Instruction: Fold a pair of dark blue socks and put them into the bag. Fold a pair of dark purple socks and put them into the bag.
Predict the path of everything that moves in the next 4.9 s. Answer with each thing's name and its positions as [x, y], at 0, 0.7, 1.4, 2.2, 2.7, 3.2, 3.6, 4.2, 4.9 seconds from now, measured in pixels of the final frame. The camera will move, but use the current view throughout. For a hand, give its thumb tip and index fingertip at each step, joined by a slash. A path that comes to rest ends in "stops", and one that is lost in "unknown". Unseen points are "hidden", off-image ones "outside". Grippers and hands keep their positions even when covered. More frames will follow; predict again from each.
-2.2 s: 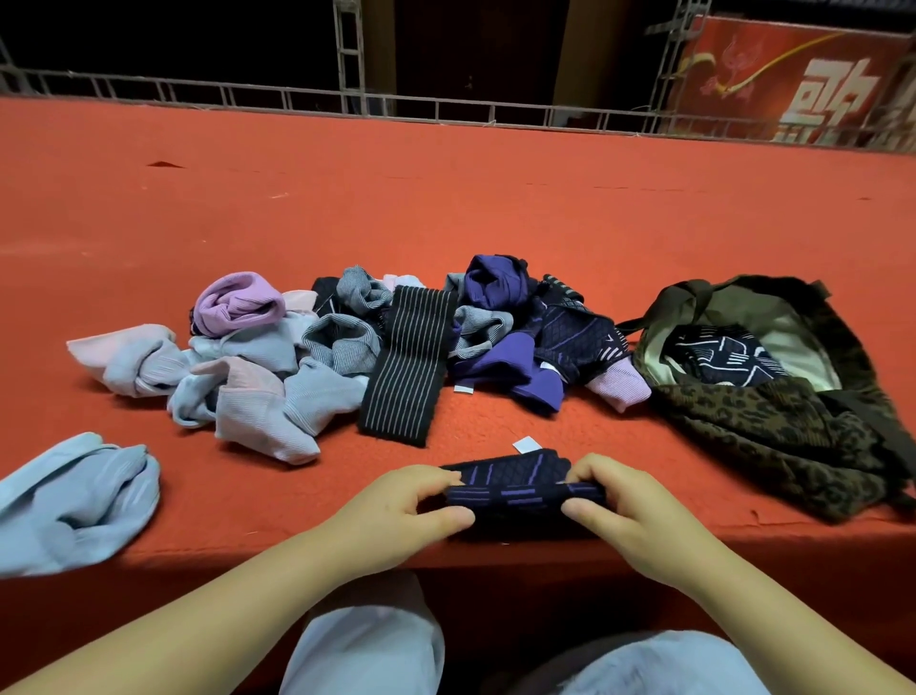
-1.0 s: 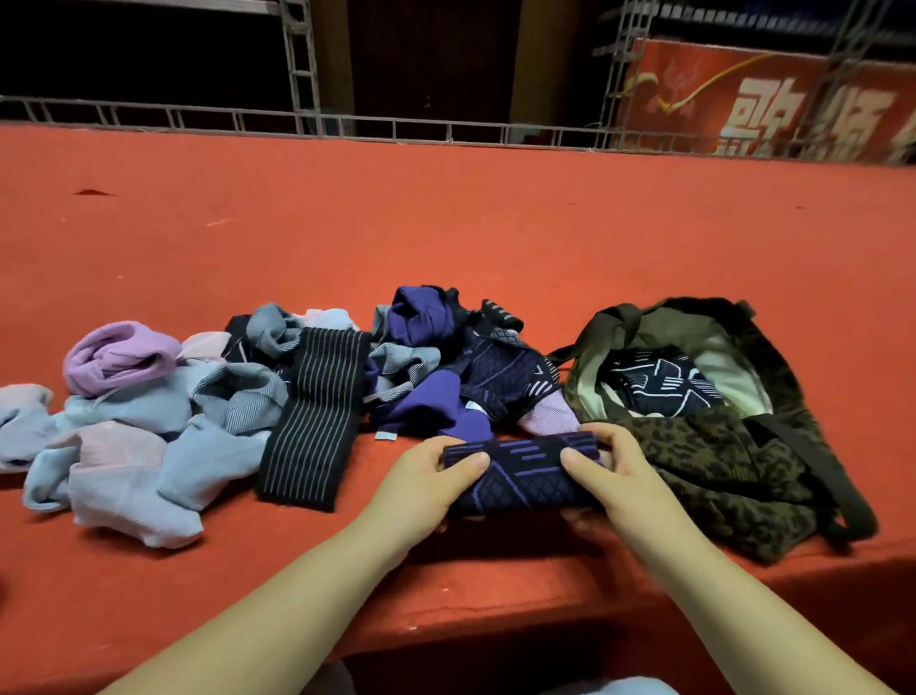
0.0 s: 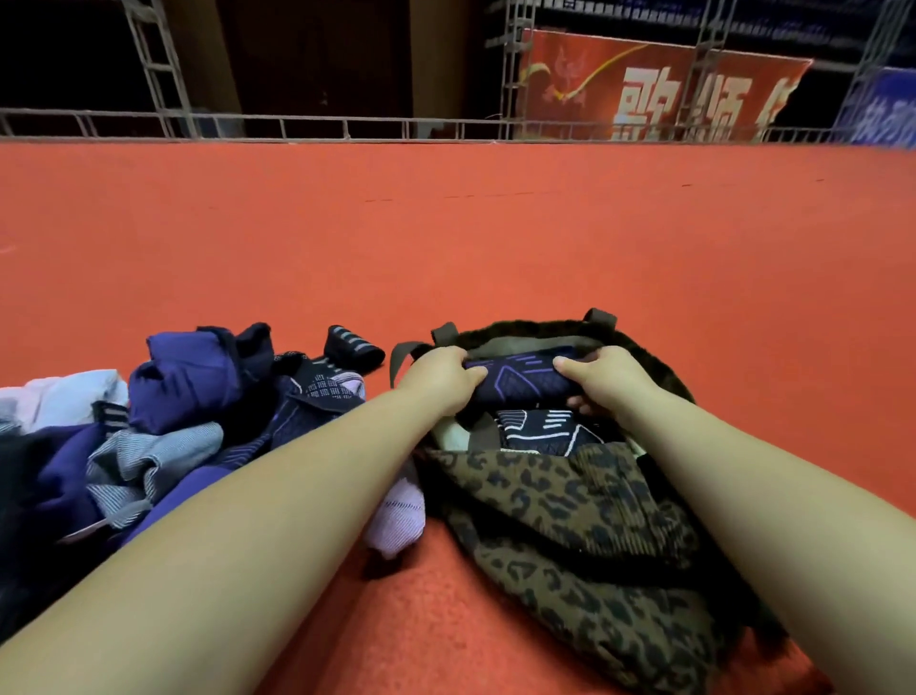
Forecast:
dark blue sock with purple pattern: [521, 378] [541, 393] [554, 391] stops
dark blue sock with purple pattern: [298, 418] [298, 418] [298, 418] [311, 464] [249, 622] [262, 626] outside [89, 694] outside
left hand: [481, 362]/[464, 353] [512, 374]/[484, 391] [231, 454]/[245, 467] [162, 623]/[183, 644] [136, 667]/[112, 683] [204, 675]/outside outside outside outside
right hand: [552, 361]/[563, 381] [585, 365]/[600, 381] [365, 441]/[387, 473] [250, 554]/[284, 561] outside [228, 617]/[276, 601] [150, 692]/outside [199, 597]/[241, 636] outside/[267, 661]

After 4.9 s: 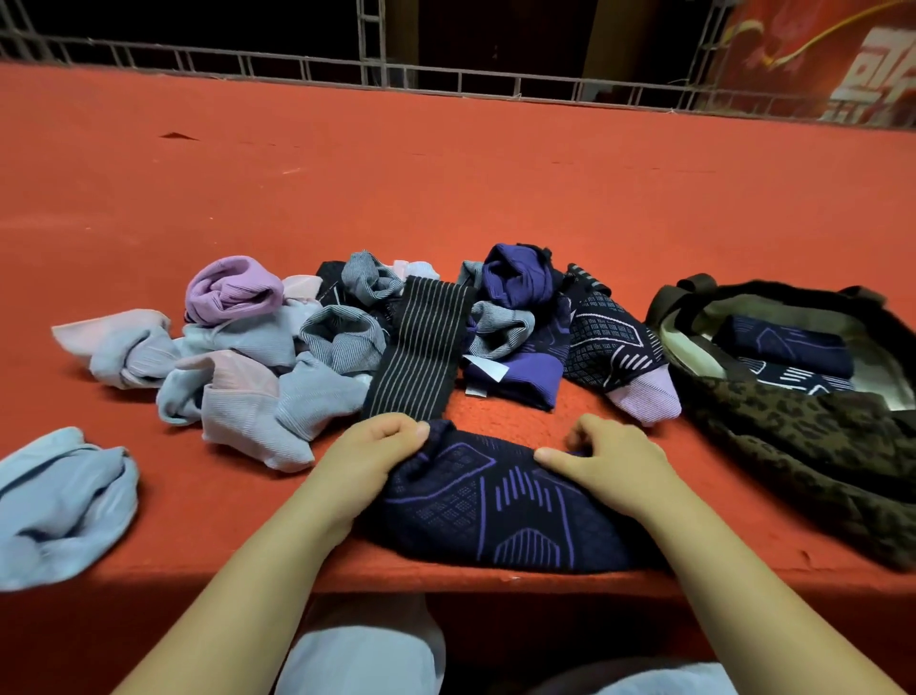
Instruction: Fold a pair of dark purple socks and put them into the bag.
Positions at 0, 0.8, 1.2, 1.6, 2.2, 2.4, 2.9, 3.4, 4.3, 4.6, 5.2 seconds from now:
dark blue sock with purple pattern: [508, 504] [520, 449] [491, 467] [516, 423] [553, 439] [550, 415] [547, 478] [538, 475] [523, 479] [520, 485] [605, 435]
left hand: [436, 428]/[427, 451] [390, 347]/[392, 370] [416, 409]/[387, 435] [482, 319]/[470, 277] [496, 390]/[492, 378] [495, 349]/[483, 281] [505, 500]/[502, 419] [514, 575]/[516, 483] [476, 445]/[462, 447] [483, 460]/[450, 470] [596, 417]/[584, 386]
right hand: [533, 450]/[571, 453] [610, 348]/[622, 396] [602, 437]/[619, 467] [533, 387]/[527, 333] [590, 328]/[570, 343] [596, 308]/[606, 316] [560, 449]/[577, 441] [555, 453]/[575, 397] [583, 464]/[600, 452] [557, 463]/[590, 485] [648, 407]/[643, 410]

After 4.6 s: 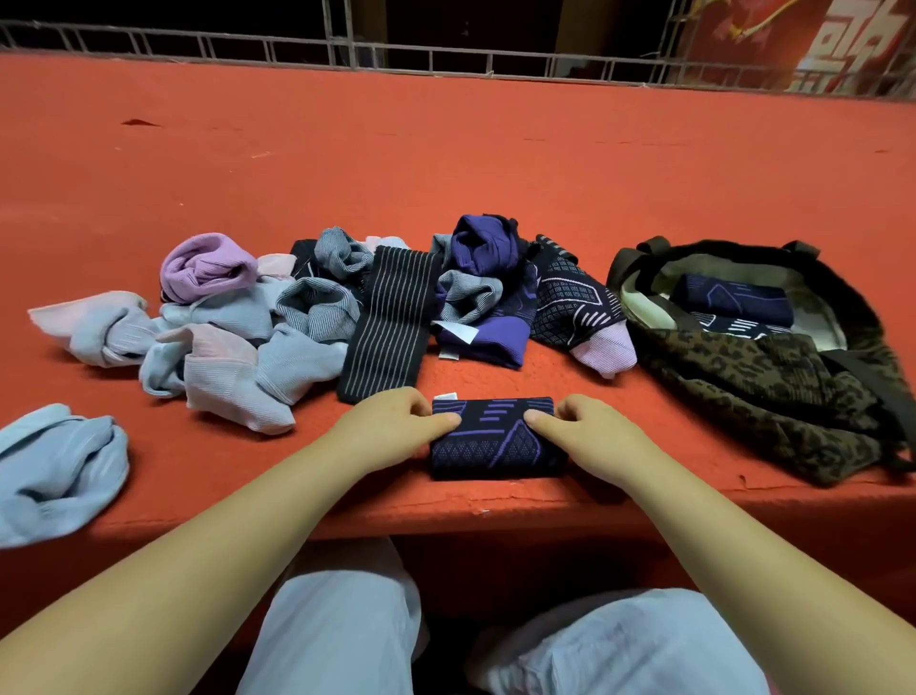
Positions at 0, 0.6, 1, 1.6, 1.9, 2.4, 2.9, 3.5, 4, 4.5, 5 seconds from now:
dark blue sock with purple pattern: [492, 437] [563, 387] [696, 330] [731, 324] [717, 308] [724, 316] [737, 315] stops
dark purple patterned sock with purple cuff: [497, 331] [497, 331] [497, 331] [497, 331] [497, 331] [497, 331] [497, 335] [499, 341] [496, 370] stops
left hand: [456, 413]/[426, 424] [555, 367]/[545, 339] [690, 305]/[685, 276] [734, 301]/[729, 283] [726, 294]/[707, 282] [728, 309]/[707, 293] [577, 303]/[584, 308] [477, 317]/[464, 343] [488, 350]/[482, 351] [475, 309]/[488, 309] [504, 331]/[474, 335]
right hand: [523, 412]/[555, 431] [602, 356]/[598, 359] [770, 287]/[808, 286] [764, 314]/[789, 321] [748, 294]/[767, 295] [766, 300]/[785, 312] [613, 292]/[616, 298] [484, 308]/[505, 338] [532, 278]/[494, 333] [484, 318]/[500, 347] [499, 285]/[469, 330]

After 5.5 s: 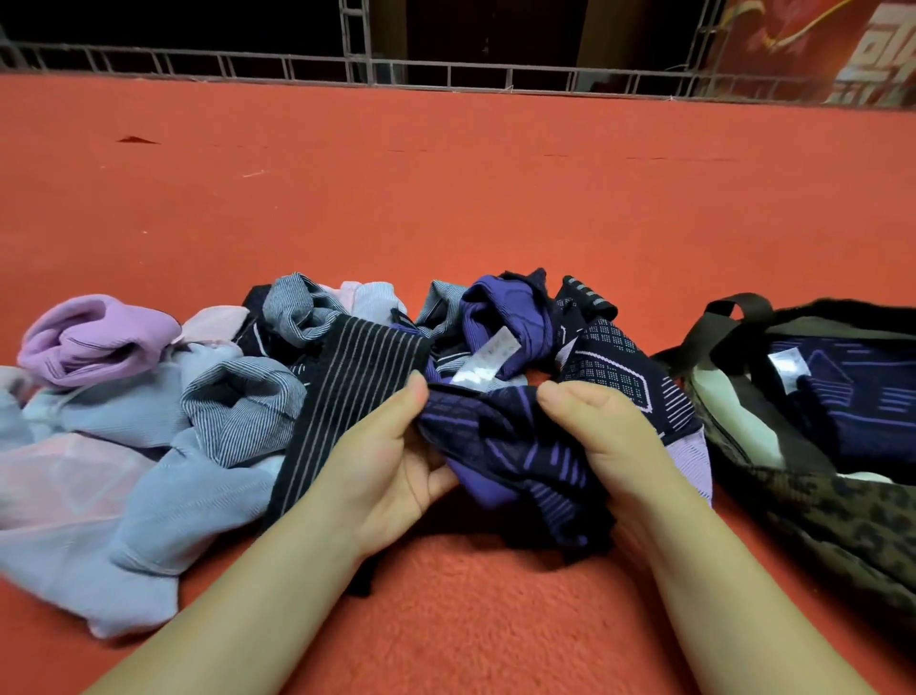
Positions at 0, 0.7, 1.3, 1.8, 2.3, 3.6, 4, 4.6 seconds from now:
dark purple patterned sock with purple cuff: [515, 456] [483, 485] [499, 441] [497, 444] [483, 469] [532, 447] [530, 438] [504, 633]
left hand: [427, 375]/[479, 380] [431, 365]/[442, 385] [463, 391]/[426, 379] [418, 366]/[435, 369] [375, 328]/[404, 353] [415, 120]/[347, 109] [438, 459]/[416, 429] [431, 576]/[427, 584]
right hand: [523, 391]/[527, 425] [483, 447]/[476, 449] [548, 370]/[480, 363] [547, 376]/[473, 369] [557, 430]/[529, 417] [599, 86]/[676, 129] [622, 496]/[634, 488] [519, 578]/[545, 603]

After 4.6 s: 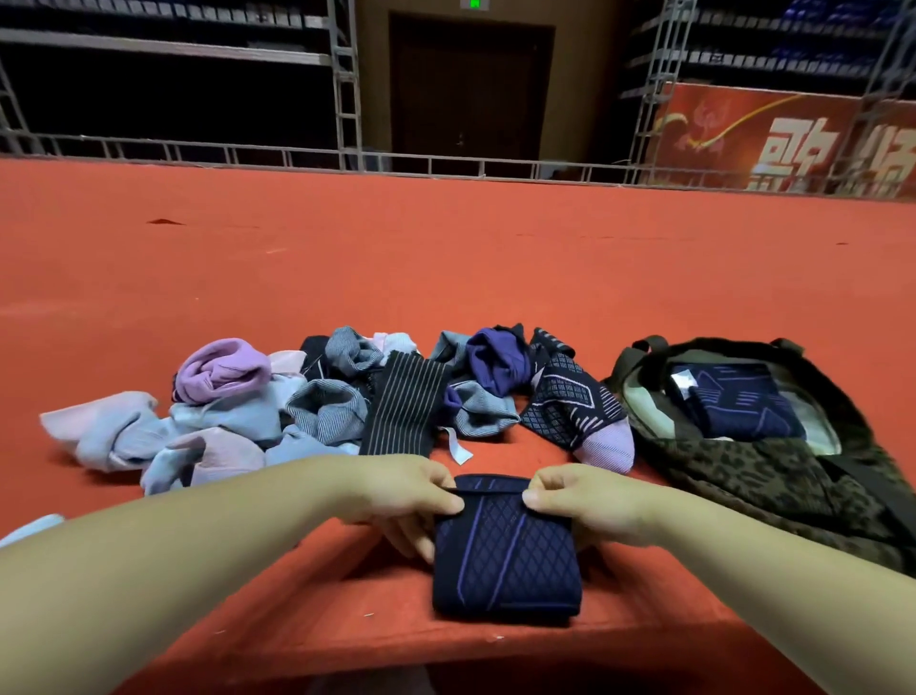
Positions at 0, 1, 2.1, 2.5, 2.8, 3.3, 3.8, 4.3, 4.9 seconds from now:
dark purple patterned sock with purple cuff: [507, 549] [512, 523] [517, 572] [624, 485] [760, 425] [785, 413] [767, 433] [757, 425] [770, 454]
left hand: [460, 507]/[459, 510] [478, 560]/[498, 518] [489, 564]/[477, 555] [587, 452]/[597, 464] [730, 396]/[715, 413] [866, 496]/[825, 505] [848, 483]/[793, 498] [807, 441]/[792, 463] [752, 436]/[754, 450]
right hand: [515, 501]/[531, 512] [531, 568]/[536, 551] [534, 558]/[552, 543] [654, 494]/[636, 463] [785, 418]/[771, 406] [817, 398]/[814, 404] [797, 430]/[796, 467] [778, 457]/[818, 482] [769, 408]/[791, 423]

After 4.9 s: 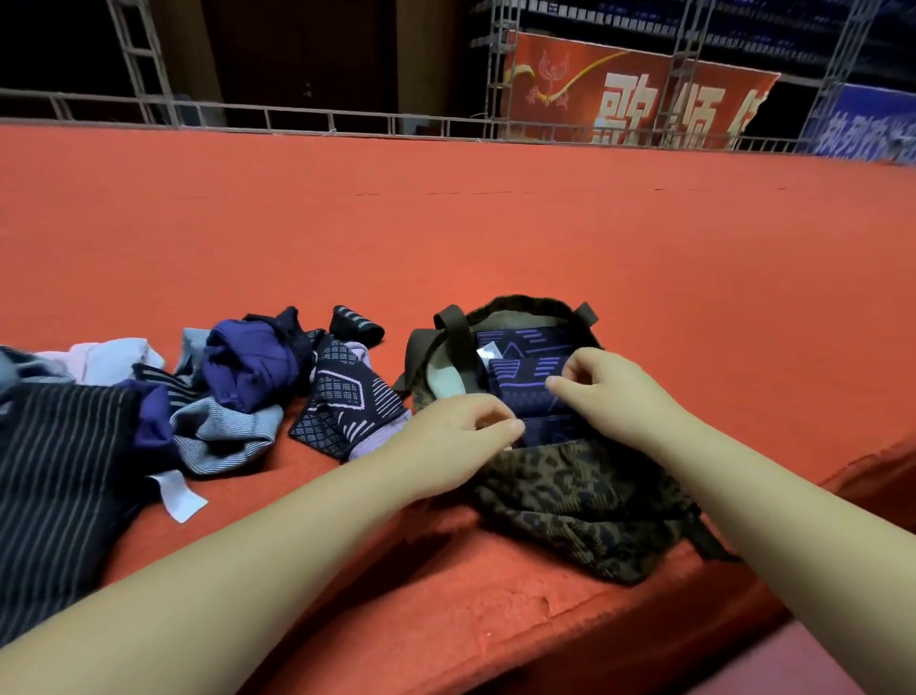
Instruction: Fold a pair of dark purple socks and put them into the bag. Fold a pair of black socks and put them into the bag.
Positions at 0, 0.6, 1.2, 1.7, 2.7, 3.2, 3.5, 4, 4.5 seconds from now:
black patterned sock with lilac cuff: [348, 406] [340, 442] [282, 460] [250, 468] [224, 524] [210, 589] [221, 517] [215, 526] [261, 483]
left hand: [519, 418]/[523, 434] [307, 486]/[318, 515] [205, 453]/[182, 489] [119, 468]/[146, 455] [97, 477]/[161, 468] [186, 521]/[169, 553] [69, 459]/[142, 446] [123, 460]/[91, 496] [203, 513]/[171, 460]
right hand: [546, 375]/[568, 388] [334, 442]/[372, 449] [210, 475]/[170, 507] [290, 467]/[286, 492] [257, 488]/[308, 506] [239, 513]/[272, 533] [255, 490]/[303, 509] [259, 483]/[320, 514] [291, 449]/[329, 498]

